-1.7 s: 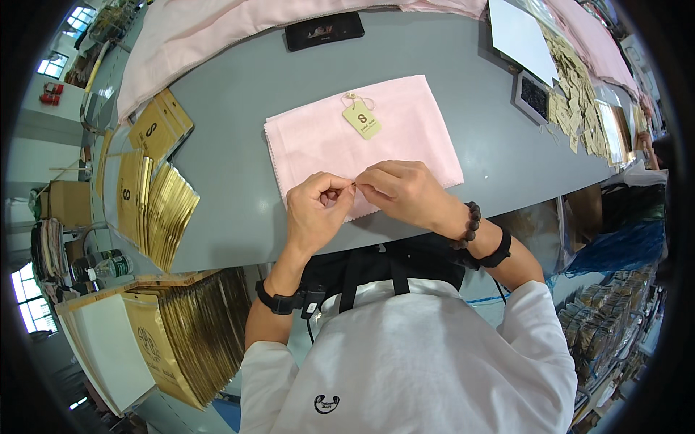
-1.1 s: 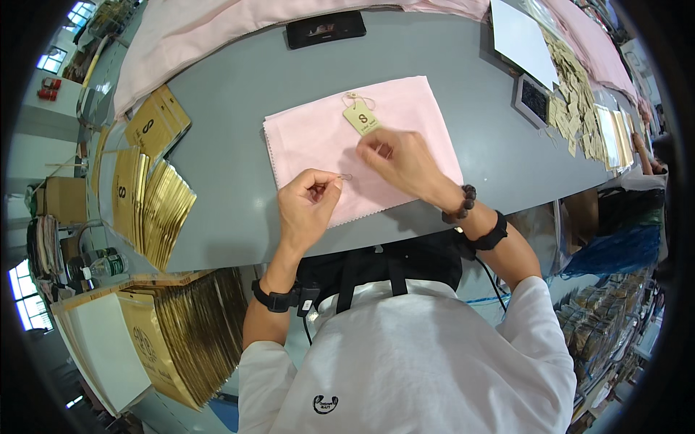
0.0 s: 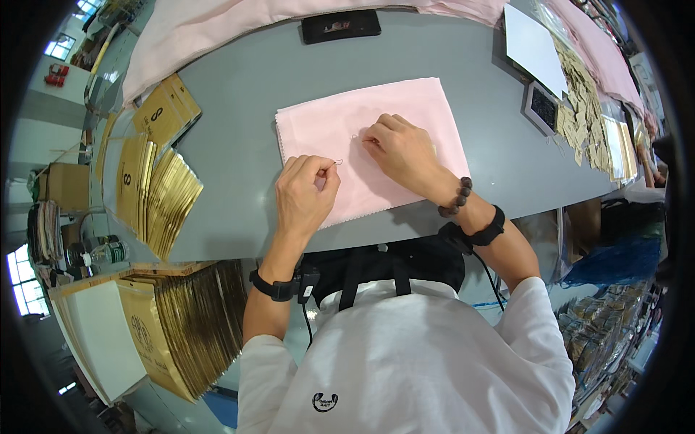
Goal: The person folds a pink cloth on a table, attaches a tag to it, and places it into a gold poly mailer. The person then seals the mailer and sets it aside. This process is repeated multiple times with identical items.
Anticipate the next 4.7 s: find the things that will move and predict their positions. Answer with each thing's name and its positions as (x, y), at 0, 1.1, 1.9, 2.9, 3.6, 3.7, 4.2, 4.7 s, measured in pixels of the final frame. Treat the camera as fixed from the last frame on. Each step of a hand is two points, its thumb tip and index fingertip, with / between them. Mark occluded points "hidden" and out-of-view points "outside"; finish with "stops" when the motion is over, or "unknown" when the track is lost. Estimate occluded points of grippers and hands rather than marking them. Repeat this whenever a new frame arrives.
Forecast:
pink cloth: (367, 148) (370, 151) (366, 151) (365, 150) (366, 150) (365, 150) (365, 151) (416, 119)
gold hang tag with string: hidden (389, 165) (374, 175) (368, 177) (368, 178) (368, 179) (366, 181) (417, 149)
small black safety pin: (338, 162) (330, 192) (316, 216) (313, 217) (311, 216) (312, 216) (304, 224) (352, 177)
left hand: (331, 170)/(329, 169) (309, 203)/(309, 198) (304, 228)/(303, 223) (305, 220)/(304, 218) (305, 221)/(309, 221) (305, 222)/(309, 222) (267, 212)/(268, 211) (135, 210)/(133, 210)
right hand: (370, 142)/(371, 140) (345, 194)/(341, 189) (323, 214)/(323, 212) (316, 223)/(314, 214) (320, 223)/(309, 212) (320, 222)/(310, 211) (320, 222)/(311, 218) (363, 175)/(354, 168)

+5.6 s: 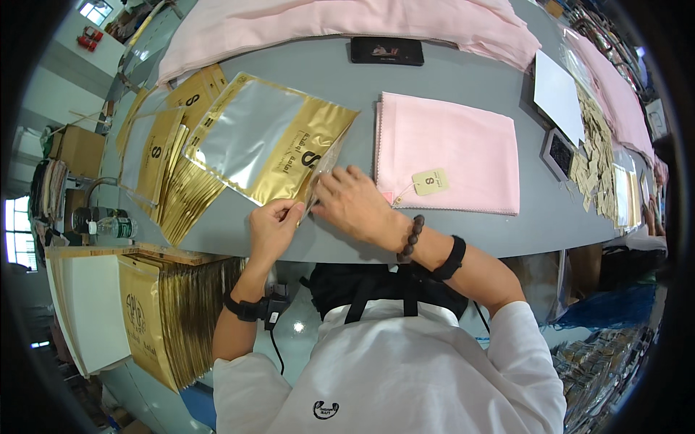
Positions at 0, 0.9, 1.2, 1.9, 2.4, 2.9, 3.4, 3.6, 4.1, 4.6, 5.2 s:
pink cloth: (448, 155) (448, 155) (447, 154) (417, 200) (408, 209) (408, 201) (405, 200) (409, 200) (394, 209) (384, 202) (387, 206)
gold hang tag with string: (430, 181) (430, 181) (430, 181) (404, 235) (383, 245) (358, 208) hidden hidden hidden hidden hidden
small black safety pin: hidden (381, 209) (381, 209) (359, 247) (343, 274) hidden hidden hidden hidden hidden hidden
gold poly mailer with clear window: (271, 139) (295, 108) (283, 111) (276, 135) (286, 136) (295, 132) (295, 165) (299, 160) (282, 172) (301, 168) (318, 166)
left hand: (302, 206)/(298, 206) (327, 148)/(320, 135) (323, 154)/(320, 151) (332, 169)/(325, 162) (329, 184)/(328, 177) (317, 202)/(310, 196) (362, 226)/(353, 228) (362, 225)/(354, 226) (352, 237)/(343, 238) (365, 247)/(356, 246) (355, 259)/(345, 259)
right hand: (321, 206)/(325, 188) (371, 140)/(362, 133) (397, 108)/(397, 98) (366, 169)/(369, 151) (356, 187)/(358, 169) (334, 180)/(339, 166) (321, 204)/(318, 176) (336, 207)/(329, 184) (318, 202)/(304, 174) (327, 148)/(322, 119) (424, 284)/(409, 254)

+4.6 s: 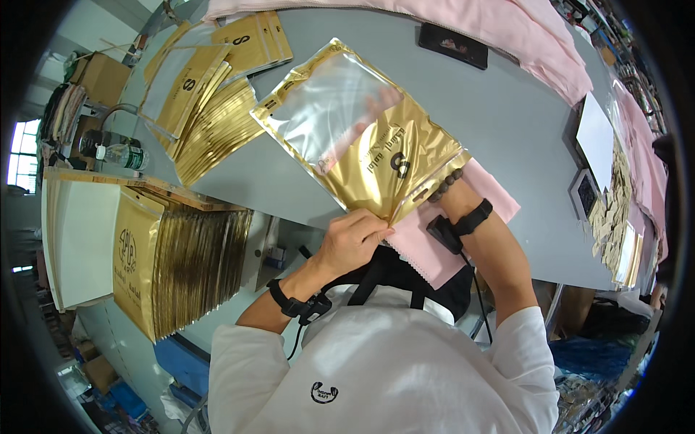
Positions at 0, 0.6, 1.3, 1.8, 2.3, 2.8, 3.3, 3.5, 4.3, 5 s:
pink cloth: (424, 190) (417, 195) (406, 184) (386, 121) (369, 151) (361, 151) (374, 145) (369, 158) (122, 280) (127, 262)
gold hang tag with string: hidden hidden hidden (358, 82) (357, 101) (354, 98) (347, 93) (330, 116) hidden hidden
gold poly mailer with clear window: (358, 132) (376, 135) (379, 117) (394, 146) (371, 174) (363, 176) (378, 170) (380, 182) (130, 261) (134, 228)
left hand: (391, 230)/(384, 227) (377, 240)/(368, 237) (386, 238)/(384, 222) (399, 252)/(396, 237) (374, 289)/(370, 284) (385, 259)/(385, 257) (308, 242)/(319, 236) (348, 267)/(353, 268) (141, 266)/(152, 263) (184, 226)/(204, 234)
right hand: (378, 121)/(378, 91) (436, 281)/(431, 248) (442, 248)/(427, 235) (409, 223)/(405, 209) (429, 259)/(427, 275) (394, 262)/(397, 281) (445, 229)/(438, 241) (446, 209)/(442, 208) (456, 219)/(450, 215) (497, 152)/(489, 152)

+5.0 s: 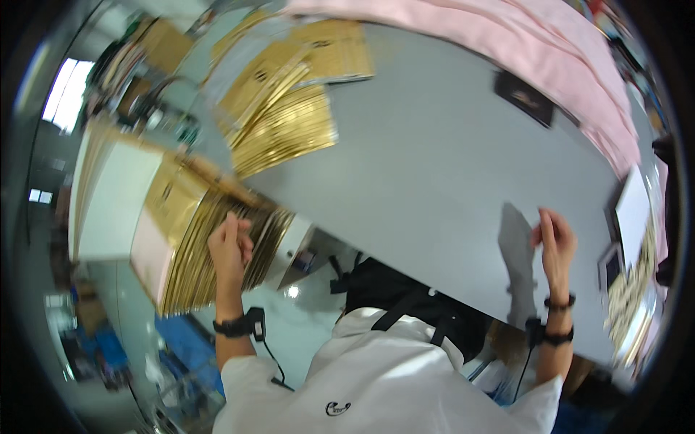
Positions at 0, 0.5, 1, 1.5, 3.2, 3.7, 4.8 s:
pink cloth: hidden (522, 38) (540, 46) (534, 47) (526, 48) (508, 139) (493, 187)
left hand: (228, 216)/(246, 228) (345, 165)/(349, 179) (479, 139)/(478, 143) (523, 66)/(514, 55) outside (169, 40)/(173, 45) (211, 81)/(209, 87)
right hand: (544, 214)/(536, 211) (578, 122)/(582, 116) (592, 115)/(591, 117) (599, 106)/(601, 104) unknown

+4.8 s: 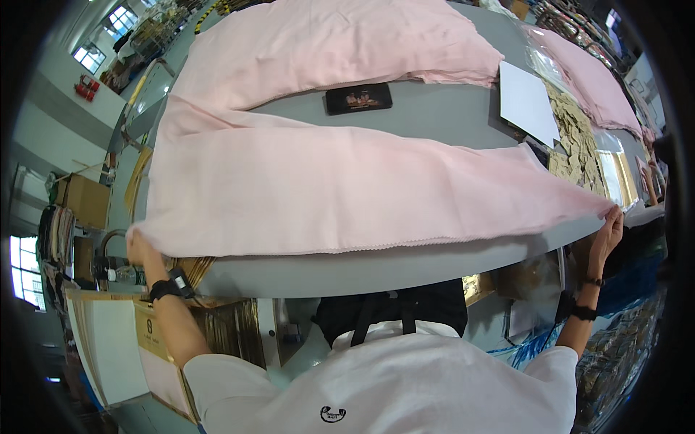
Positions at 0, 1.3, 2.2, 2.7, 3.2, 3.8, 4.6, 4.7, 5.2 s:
pink cloth: (358, 190) (410, 230) (476, 107) (383, 223) (370, 204) (373, 242) (391, 212) (386, 229) (375, 237)
left hand: (136, 226)/(137, 231) (147, 244)/(143, 225) (19, 220)/(20, 182) (235, 322)/(238, 311) (241, 162)/(244, 167) (218, 238)/(218, 232) (212, 202)/(202, 193) (228, 249)/(221, 237) (244, 260)/(237, 257)
right hand: (615, 206)/(606, 208) (639, 148)/(637, 125) unknown

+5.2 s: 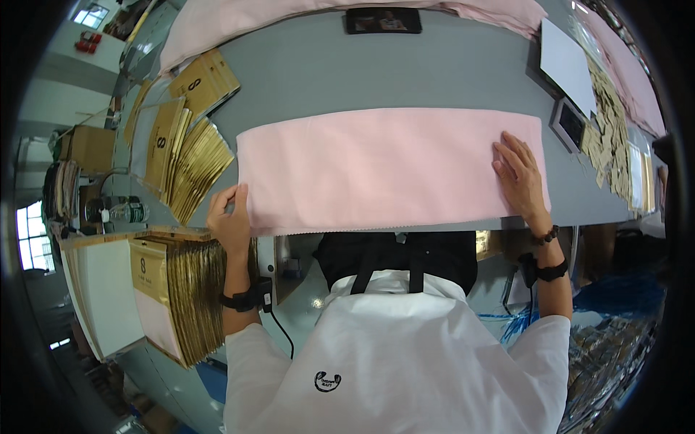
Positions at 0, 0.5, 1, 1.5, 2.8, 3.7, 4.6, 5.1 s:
pink cloth: (391, 170) (390, 165) (404, 162) (404, 159) (427, 149) (329, 163) (411, 151) (411, 151)
white cardboard sheet: (567, 67) (567, 67) (573, 63) (570, 50) (329, 159) hidden hidden hidden
left hand: (241, 188)/(235, 185) (252, 186)/(245, 183) (255, 192)/(239, 201) (252, 183)/(236, 178) (245, 166)/(261, 163) (263, 175)/(255, 158) (339, 158)/(332, 138) (339, 159)/(332, 140)
right hand: (499, 162)/(498, 144) (495, 156)/(495, 134) (555, 87)/(565, 75) (571, 75)/(569, 67) (411, 124)/(411, 113) (426, 142)/(422, 133) (581, 142)/(583, 142) (598, 130)/(593, 131)

